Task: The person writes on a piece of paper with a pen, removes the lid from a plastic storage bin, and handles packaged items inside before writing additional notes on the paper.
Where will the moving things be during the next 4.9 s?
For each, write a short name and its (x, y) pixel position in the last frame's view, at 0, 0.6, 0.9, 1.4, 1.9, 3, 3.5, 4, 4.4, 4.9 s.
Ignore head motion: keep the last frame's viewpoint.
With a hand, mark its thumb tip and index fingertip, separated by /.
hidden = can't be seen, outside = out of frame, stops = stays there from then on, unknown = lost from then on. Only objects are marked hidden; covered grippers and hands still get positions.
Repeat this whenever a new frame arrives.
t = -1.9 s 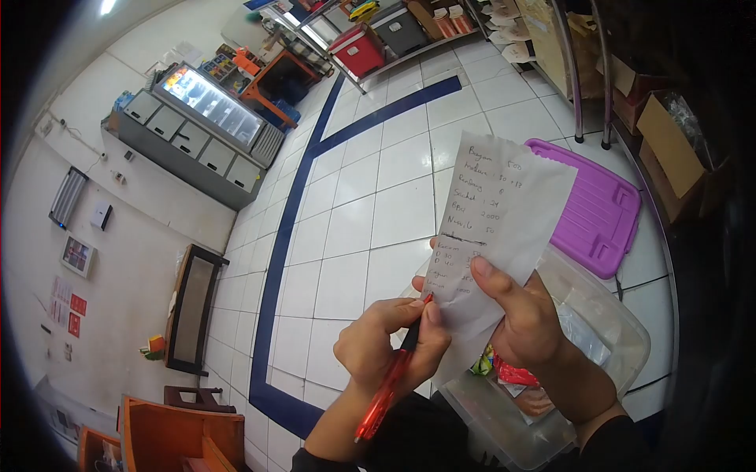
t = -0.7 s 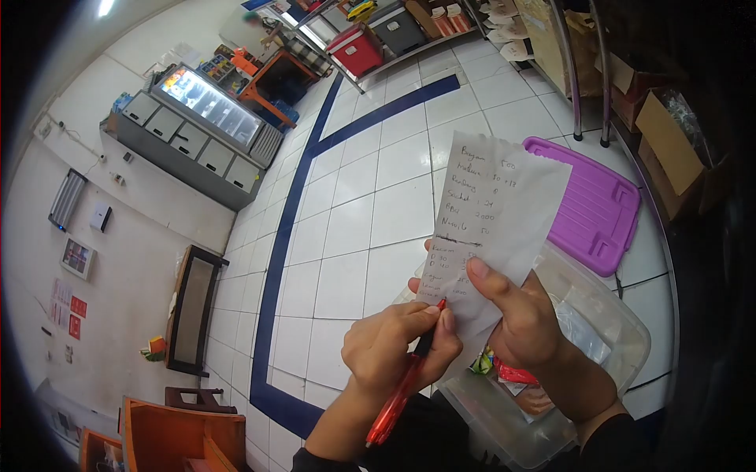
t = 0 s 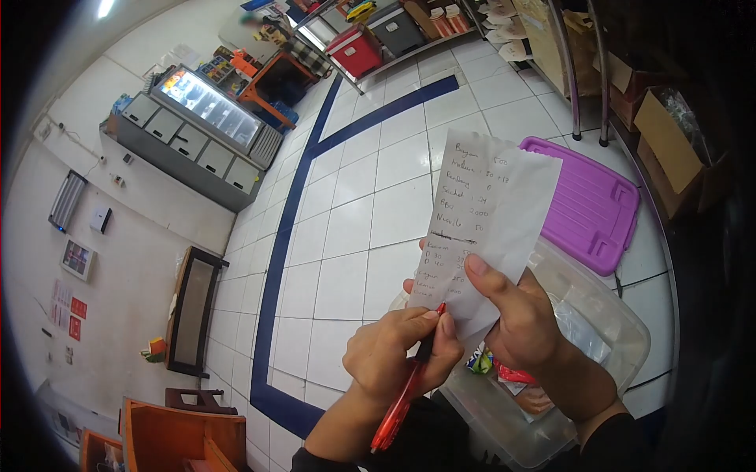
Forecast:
white paper with handwritten list: (479, 242) (478, 242) (478, 242) (475, 243) (471, 278) (368, 290) (374, 303) (426, 346) (413, 340) (396, 332)
red pen: (408, 382) (410, 379) (412, 378) (409, 380) (398, 334) (317, 333) (377, 280) (375, 320) (355, 325) (335, 307)
red and white plastic package: (512, 373) (512, 373) (512, 373) (512, 373) (512, 373) (528, 335) (477, 294) (442, 286) (438, 302) (425, 293)
left hand: (446, 320)/(427, 316) (449, 314)/(431, 313) (452, 316)/(433, 314) (452, 317)/(433, 318) (422, 287)/(410, 258) (352, 282)/(330, 269) (368, 271)/(349, 258) (412, 277)/(404, 258) (400, 264)/(397, 247) (378, 259)/(375, 240)

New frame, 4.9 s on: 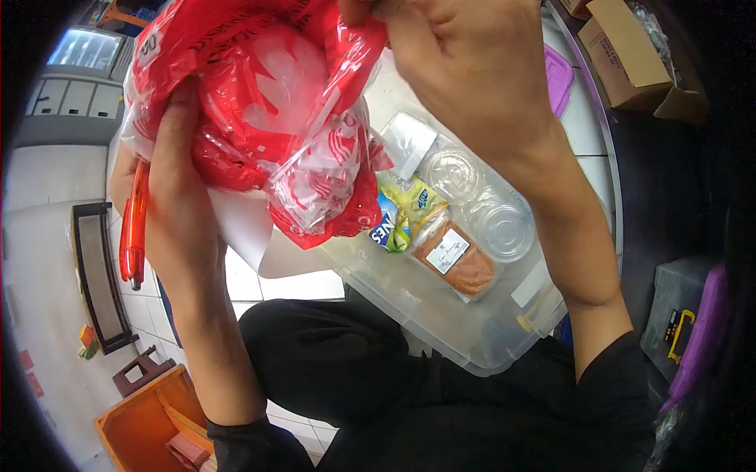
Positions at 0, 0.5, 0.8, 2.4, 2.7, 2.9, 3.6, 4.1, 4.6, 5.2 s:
white paper with handwritten list: (254, 230) (257, 223) (244, 223) (137, 271) (139, 294) (141, 305) hidden hidden (266, 225) (257, 216)
red pen: (135, 218) (153, 218) (170, 208) hidden hidden hidden (150, 220) (160, 207) (161, 177) (212, 177)
red and white plastic package: (260, 112) (264, 98) (244, 61) hidden hidden hidden (132, 146) (181, 43) outside outside
left hand: (186, 96)/(191, 71) (202, 91)/(208, 70) (194, 88)/(198, 90) (160, 200)/(153, 181) (167, 188)/(162, 189) (116, 193)/(113, 179) (127, 151)/(133, 141) (159, 60)/(201, 62) (177, 39)/(220, 36) (190, 55)/(204, 56)
right hand: outside (355, 15)/outside (369, 1)/outside unknown

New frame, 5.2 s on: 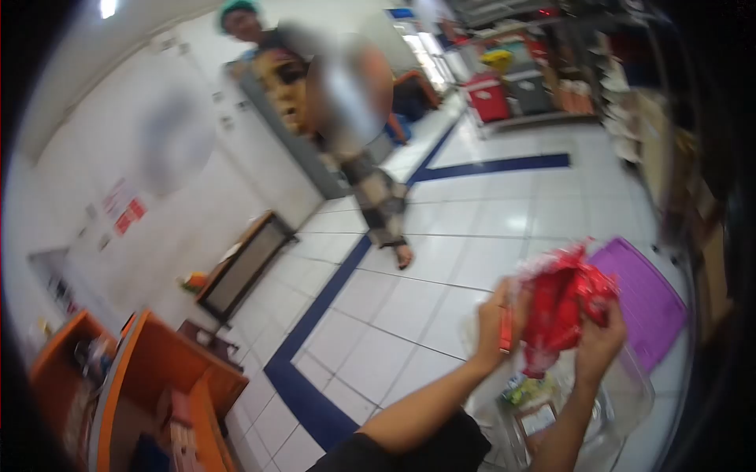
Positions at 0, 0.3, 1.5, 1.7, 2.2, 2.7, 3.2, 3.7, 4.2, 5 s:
red pen: (507, 328) (479, 319) (492, 316) (482, 308) (481, 307) (494, 318) (477, 310) (472, 304) (496, 321) hidden
red and white plastic package: (560, 302) (556, 298) (559, 295) (555, 292) (560, 303) (551, 286) (551, 289) (545, 284) (557, 285) hidden
left hand: (527, 286)/(524, 284) (511, 278)/(522, 275) (524, 275)/(531, 272) (518, 276)/(529, 272) (522, 276)/(531, 271) (521, 273)/(525, 269) (510, 272)/(519, 267) (506, 268)/(519, 263) (524, 274)/(528, 279) (535, 302)/(531, 290)
right hand: (581, 306)/(589, 295) (606, 299)/(597, 287) (582, 306)/(599, 279) (574, 307)/(611, 276) (595, 295)/(602, 283) (570, 303)/(583, 284) (591, 295)/(583, 290) (563, 306)/(572, 273) (582, 298)/(587, 281) (568, 298)/(582, 288)

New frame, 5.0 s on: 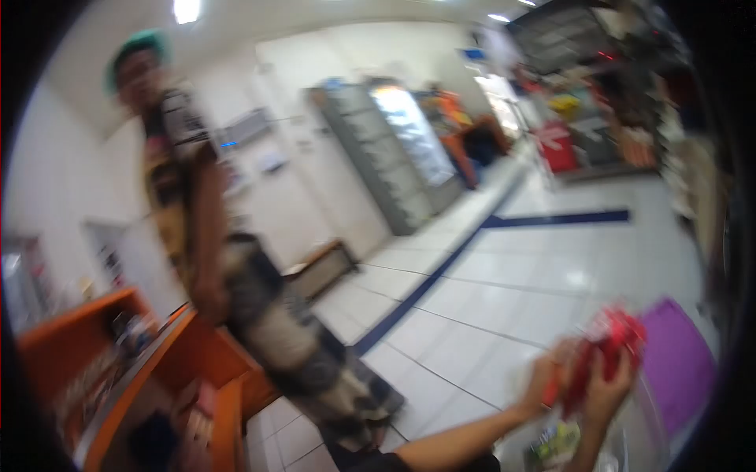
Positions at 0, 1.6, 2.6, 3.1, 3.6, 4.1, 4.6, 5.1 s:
white paper with handwritten list: hidden hidden (550, 403) (551, 394) (542, 397) (534, 418) (556, 408) (557, 417)
red pen: hidden hidden (522, 353) (519, 357) (509, 352) (512, 342) (531, 377) (535, 387)

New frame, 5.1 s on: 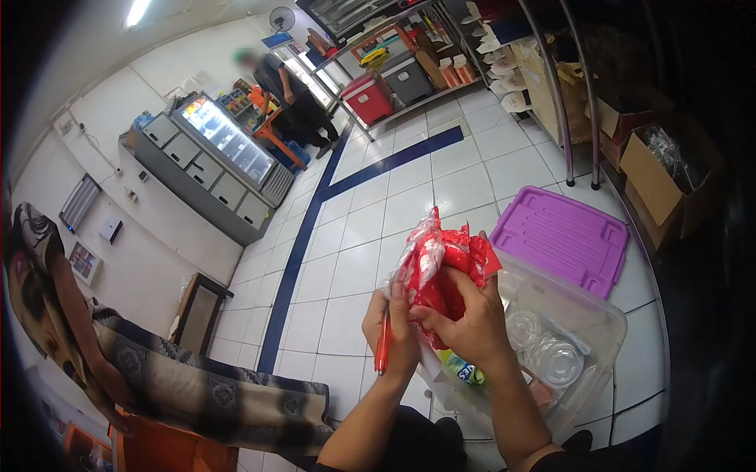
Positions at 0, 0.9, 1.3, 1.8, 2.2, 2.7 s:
white paper with handwritten list: (428, 360) (410, 349) (422, 333) (420, 299) (463, 256) (454, 262)
red pen: (383, 342) (354, 333) (375, 336) (399, 342) (417, 326) (392, 380)
red and white plastic package: (442, 269) (435, 276) (471, 292) (521, 316) stops
left hand: (395, 285)/(410, 290) (382, 279)/(401, 284) (406, 286)/(414, 280) (432, 311)/(408, 289) (451, 307)/(419, 275) (412, 327)/(418, 296)
right hand: (438, 296)/(445, 266) (447, 281)/(451, 259) (491, 269)/(495, 241) (456, 304)/(442, 303) (473, 279)/(445, 276) (460, 280)/(439, 279)

